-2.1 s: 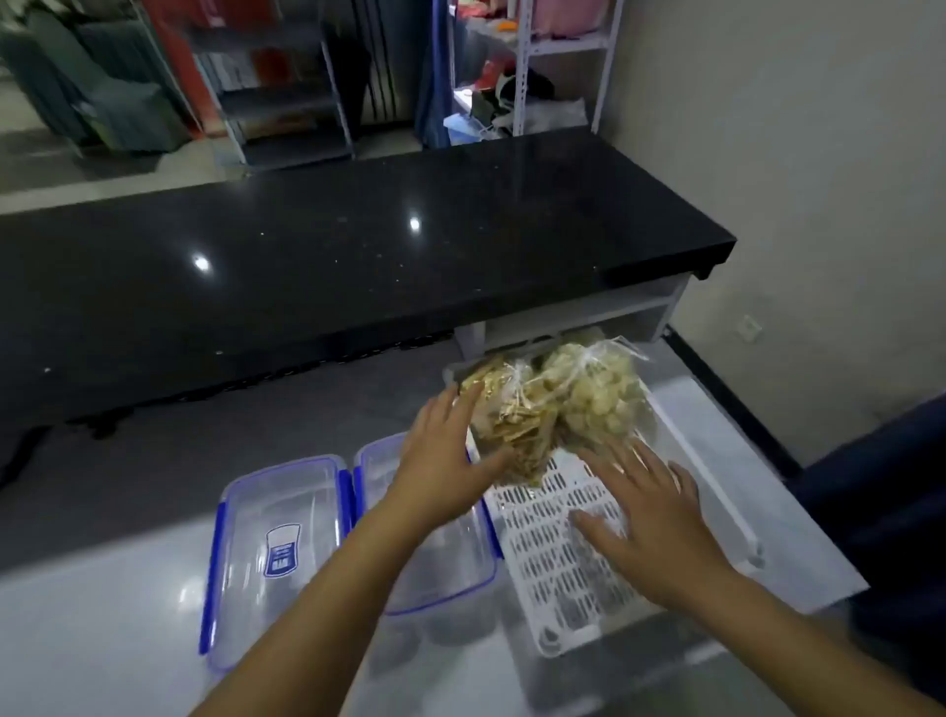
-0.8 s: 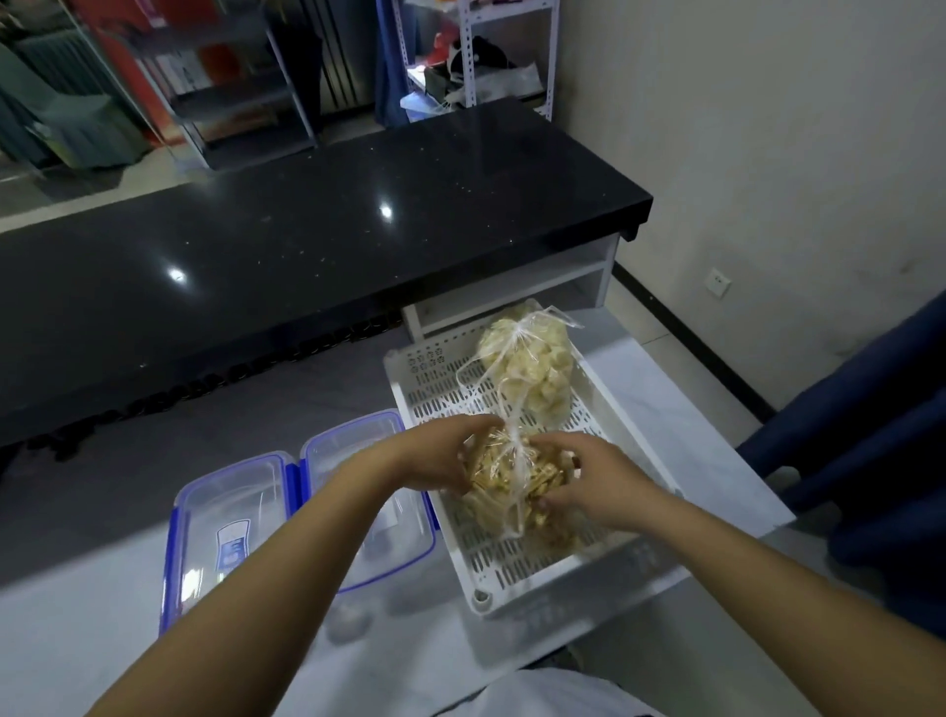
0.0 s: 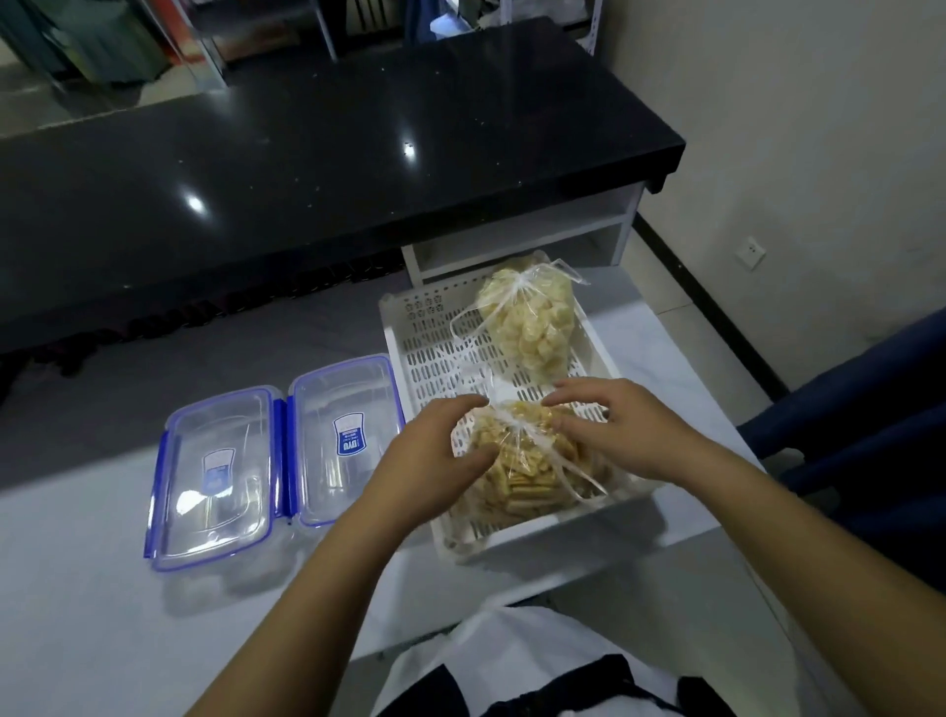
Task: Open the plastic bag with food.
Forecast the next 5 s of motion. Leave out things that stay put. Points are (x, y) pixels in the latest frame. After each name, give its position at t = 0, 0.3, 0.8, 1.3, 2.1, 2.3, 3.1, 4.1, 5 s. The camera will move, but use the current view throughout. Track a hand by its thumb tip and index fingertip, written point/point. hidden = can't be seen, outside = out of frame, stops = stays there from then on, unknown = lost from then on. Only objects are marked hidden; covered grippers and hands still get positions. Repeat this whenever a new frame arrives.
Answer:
plastic bag of yellow food strips: (520, 464) (523, 471) (527, 466) (534, 457) (539, 443) (537, 440) (531, 424) (533, 423) (568, 448)
left hand: (496, 441)/(490, 394) (510, 420)/(503, 405) (487, 421)/(491, 423) (494, 409)/(485, 384) (478, 399)/(483, 385) (467, 402)/(465, 371) (420, 383)/(422, 362) (387, 327)/(397, 297) (399, 386)/(453, 343)
right hand: (550, 418)/(538, 400) (541, 426)/(527, 413) (542, 408)/(547, 414) (563, 400)/(546, 373) (563, 385)/(562, 383) (571, 378)/(570, 375) (526, 320)/(537, 325) (676, 240)/(588, 269) (738, 284)/(611, 354)

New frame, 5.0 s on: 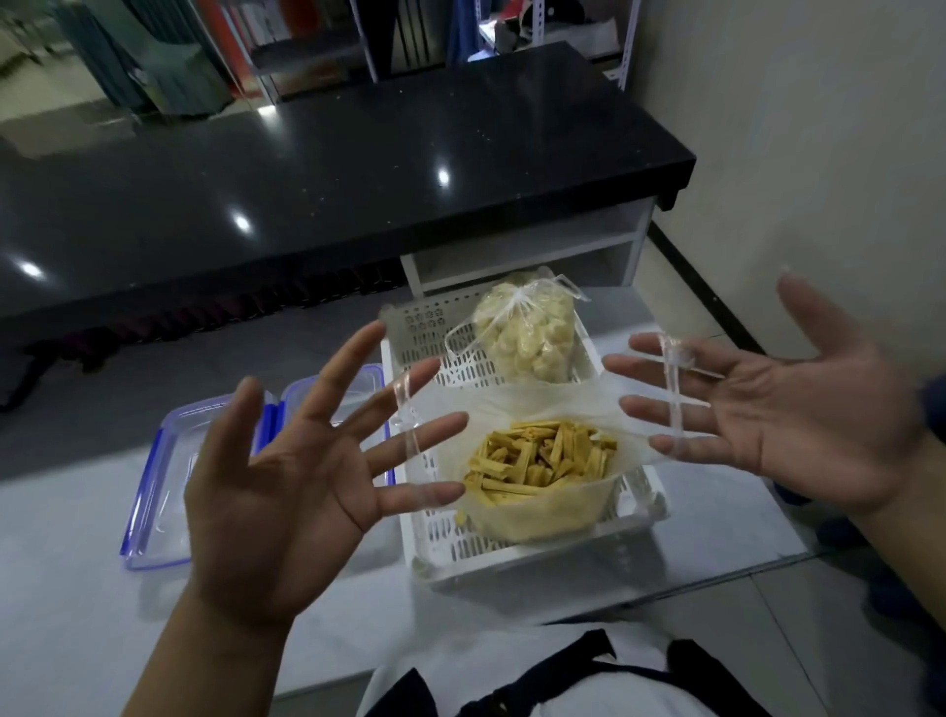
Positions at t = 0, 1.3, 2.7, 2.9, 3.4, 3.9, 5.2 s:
plastic bag of pale food chunks: (525, 328) (527, 329) (522, 336) (523, 346) (520, 331) (507, 335) (508, 333)
left hand: (333, 382)/(416, 347) (496, 307)/(511, 275) (477, 306)/(476, 290) (501, 315)/(508, 288) (464, 279)/(452, 284) (411, 282)/(405, 290) (432, 303)/(434, 285)
right hand: (726, 294)/(591, 368) (550, 316)/(549, 288) (535, 285)/(530, 267) (506, 311)/(503, 300) (553, 276)/(560, 283) (569, 291)/(568, 281) (565, 148)/(520, 187)

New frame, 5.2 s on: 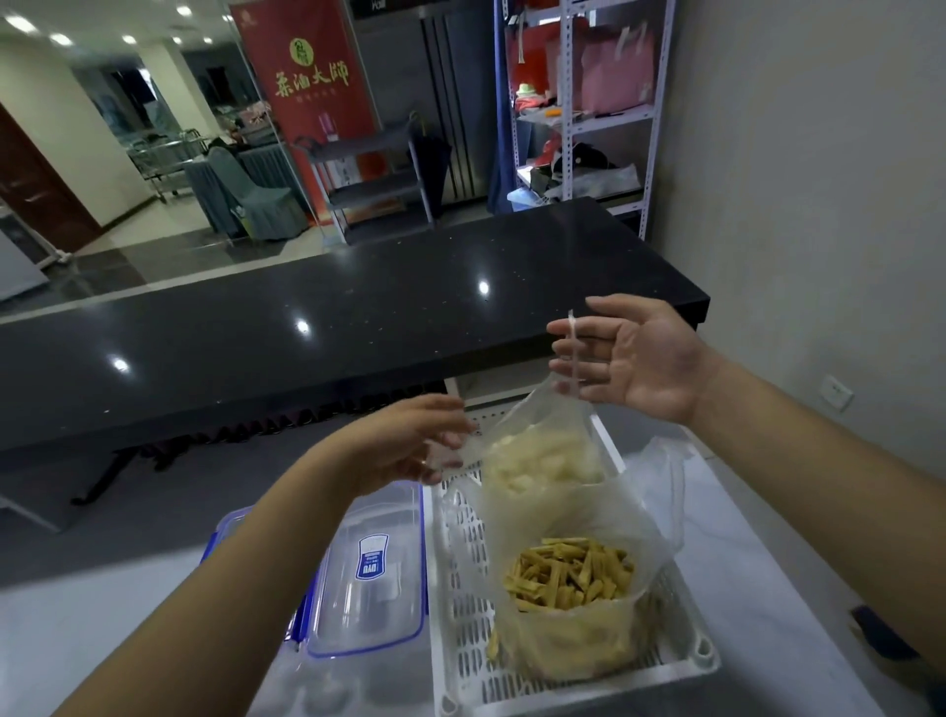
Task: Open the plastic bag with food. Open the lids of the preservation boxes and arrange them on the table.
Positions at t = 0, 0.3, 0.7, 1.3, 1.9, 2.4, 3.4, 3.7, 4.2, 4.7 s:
plastic bag of pale food chunks: (541, 452) (538, 449) (539, 414) (536, 420) (532, 428) (534, 436) (543, 443) stops
clear box with blue latches: (226, 537) (226, 537) (226, 537) (226, 537) (226, 537) (226, 537) (186, 603) (125, 609) (45, 662) (41, 692)
clear lid with blue rim: (231, 526) (231, 526) (231, 526) (231, 526) (231, 526) (231, 526) (197, 585) (142, 592) (69, 642) (64, 670)
left hand: (471, 429)/(473, 409) (432, 368)/(457, 361) (394, 314)/(431, 304) (409, 300)/(440, 286) (405, 311)/(437, 299) (439, 365)/(444, 337) (224, 631)/(211, 578) (177, 641)/(178, 584) (76, 665)/(79, 617) (28, 698)/(45, 659)
right hand: (586, 307)/(549, 332) (607, 293)/(566, 327) (637, 236)/(578, 279) (625, 250)/(573, 283) (626, 254)/(574, 289) (562, 294)/(547, 291) (246, 657)/(279, 586) (207, 667)/(241, 593) outside/(141, 659) (149, 675)/(175, 632)

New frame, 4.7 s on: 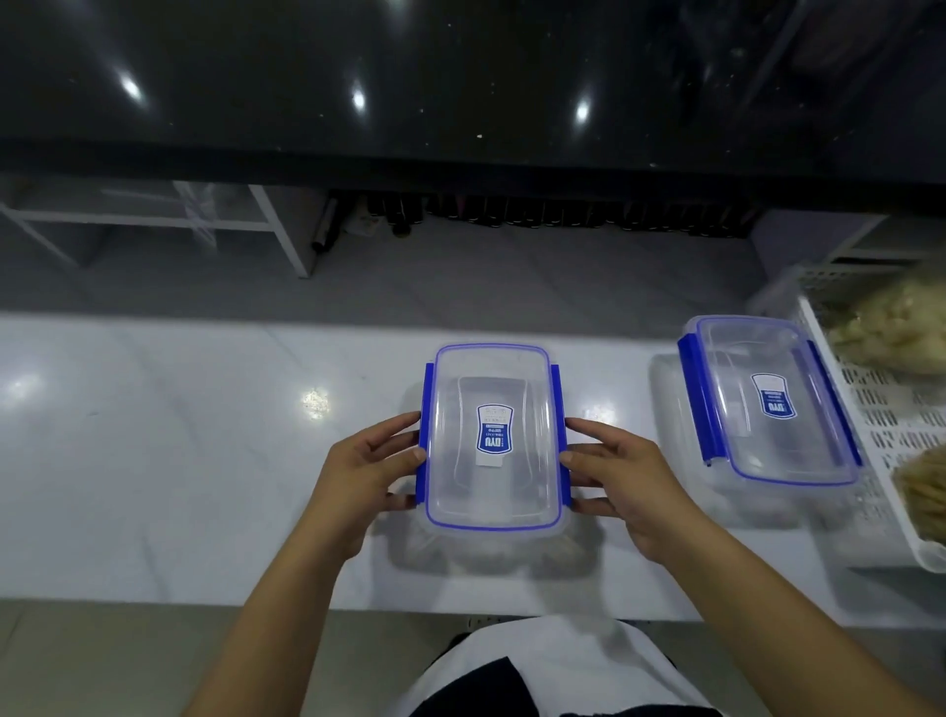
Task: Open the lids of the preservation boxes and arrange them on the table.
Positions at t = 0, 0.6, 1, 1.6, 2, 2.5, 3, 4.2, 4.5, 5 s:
clear box with blue latches: (764, 415) (764, 415) (764, 415) (764, 415) (764, 415) (764, 415) (764, 415) (764, 415) (764, 415) (722, 446)
clear lid with blue rim: (494, 433) (490, 435) (489, 435) (492, 434) (468, 428) (402, 432) (221, 427) stops
clear lid with blue rim: (773, 398) (773, 398) (773, 398) (773, 398) (773, 398) (773, 398) (773, 398) (773, 398) (773, 398) (744, 426)
left hand: (423, 447)/(421, 413) (412, 449)/(416, 411) (388, 434)/(386, 402) (491, 542)/(448, 422) (474, 539)/(415, 418) (423, 563)/(340, 433) (218, 537)/(170, 420) (496, 581)/(518, 466) (718, 531)/(743, 427) (718, 449)/(667, 381)
right hand: (561, 455)/(560, 420) (556, 461)/(556, 426) (579, 445)/(592, 401) (516, 540)/(538, 424) (496, 540)/(522, 421) (451, 543)/(453, 412) (229, 521)/(254, 405) (606, 581)/(683, 532) (738, 564)/(789, 517) (824, 571)/(859, 501)

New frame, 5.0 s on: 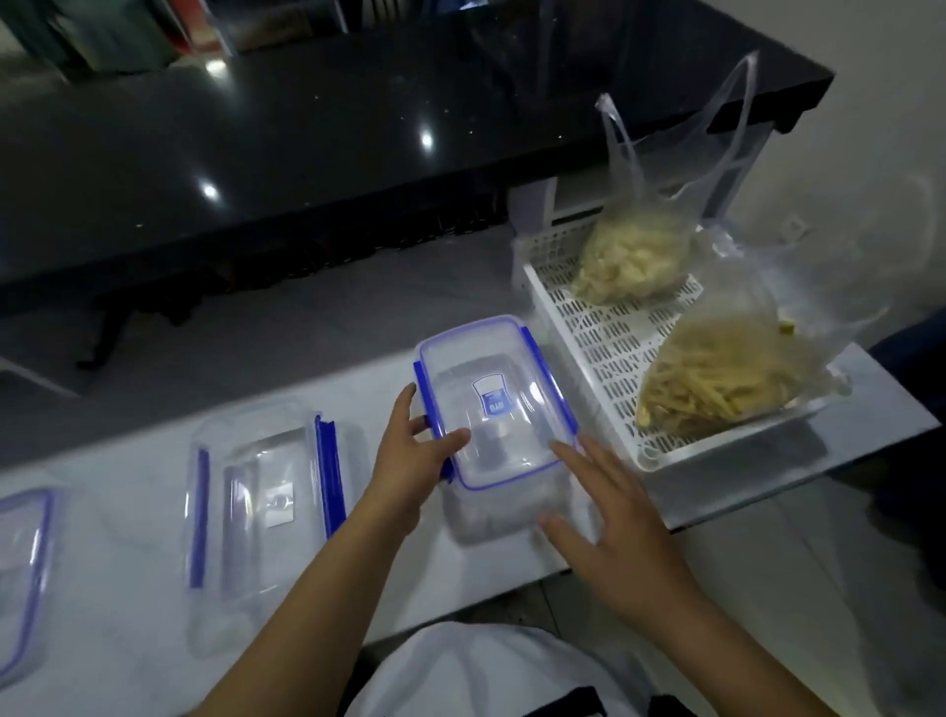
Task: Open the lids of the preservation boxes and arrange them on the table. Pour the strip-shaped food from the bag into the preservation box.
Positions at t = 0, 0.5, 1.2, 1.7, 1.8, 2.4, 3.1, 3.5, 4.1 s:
clear box with blue latches: (497, 420) (468, 518) (461, 449) stops
clear lid with blue rim: (494, 398) (461, 502) (461, 506) (458, 452) (455, 432) (117, 513) outside outside outside
left hand: (468, 428)/(420, 381) (406, 552)/(381, 502) (441, 629)/(389, 518) (467, 559)/(412, 455) (459, 534)/(407, 431) (137, 642)/(39, 537) outside outside (352, 669)/(312, 550)
right hand: (535, 511)/(549, 437) (530, 497)/(523, 463) (526, 603)/(512, 476) (501, 551)/(496, 436) (493, 529)/(491, 417) (149, 621)/(152, 484) outside outside (434, 663)/(490, 569)

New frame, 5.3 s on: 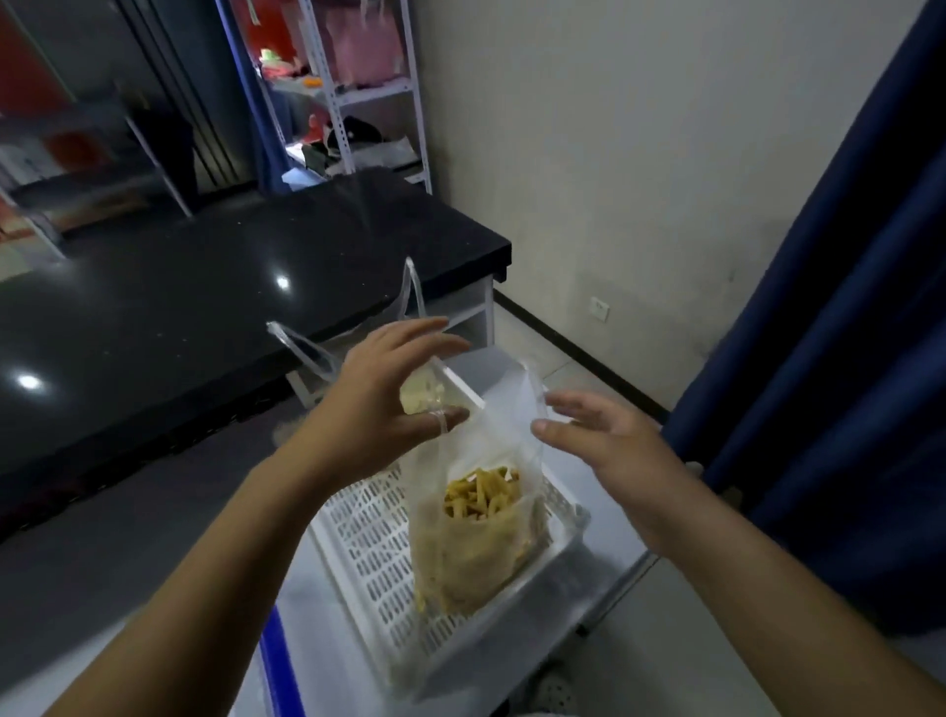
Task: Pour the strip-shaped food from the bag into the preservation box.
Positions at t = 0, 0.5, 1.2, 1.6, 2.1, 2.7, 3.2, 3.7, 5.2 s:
plastic bag of yellow food strips: (476, 520) (477, 504) (488, 426) (492, 430) (352, 547) (267, 646) (329, 656) (317, 658) (317, 660)
left hand: (470, 414)/(476, 339) (514, 355)/(505, 303) (466, 244)/(492, 199) (515, 141)/(510, 101) (9, 463)/(84, 363) outside outside outside outside
right hand: (532, 422)/(533, 393) (566, 409)/(539, 380) (602, 471)/(583, 405) (565, 434)/(479, 471) (408, 558)/(362, 553) (260, 698)/(280, 636) (305, 693)/(329, 623) (307, 684)/(315, 618) (302, 697)/(324, 612)

